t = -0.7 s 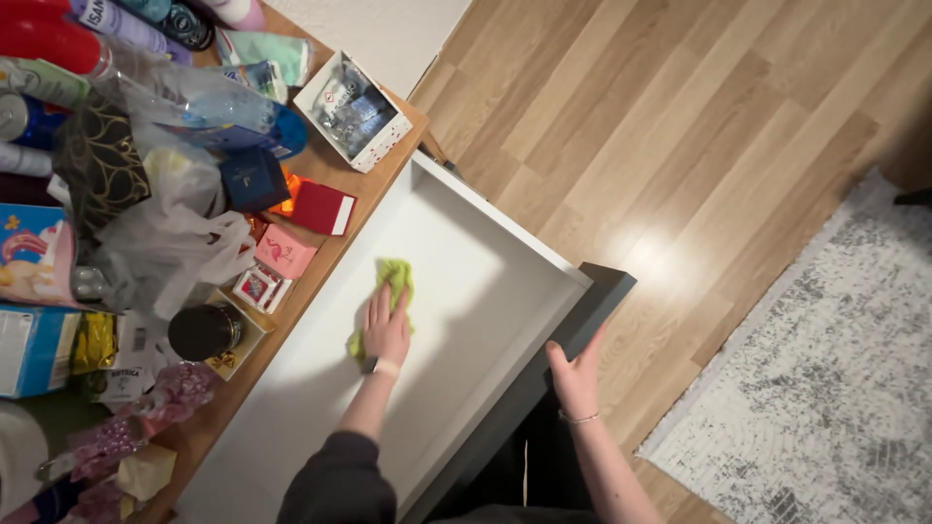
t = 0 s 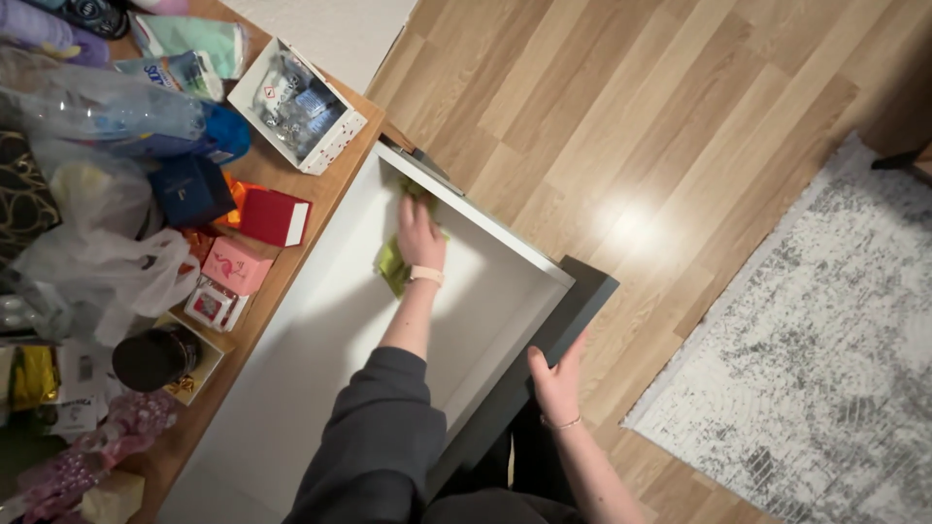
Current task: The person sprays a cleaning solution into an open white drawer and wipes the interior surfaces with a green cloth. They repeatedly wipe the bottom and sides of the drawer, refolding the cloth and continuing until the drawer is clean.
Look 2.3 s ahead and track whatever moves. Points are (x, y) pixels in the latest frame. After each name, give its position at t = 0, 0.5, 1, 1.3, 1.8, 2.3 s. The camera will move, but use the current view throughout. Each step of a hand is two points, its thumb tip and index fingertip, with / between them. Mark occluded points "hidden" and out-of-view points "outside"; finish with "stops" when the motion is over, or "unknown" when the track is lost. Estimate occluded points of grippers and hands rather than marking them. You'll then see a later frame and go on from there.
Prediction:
green cleaning cloth: (405, 237) (523, 289) (450, 245) (404, 161) (536, 263) (505, 304)
left hand: (431, 224)/(425, 204) (526, 289)/(539, 271) (443, 246)/(445, 222) (400, 193)/(403, 161) (546, 282)/(565, 276) (500, 323)/(508, 309)

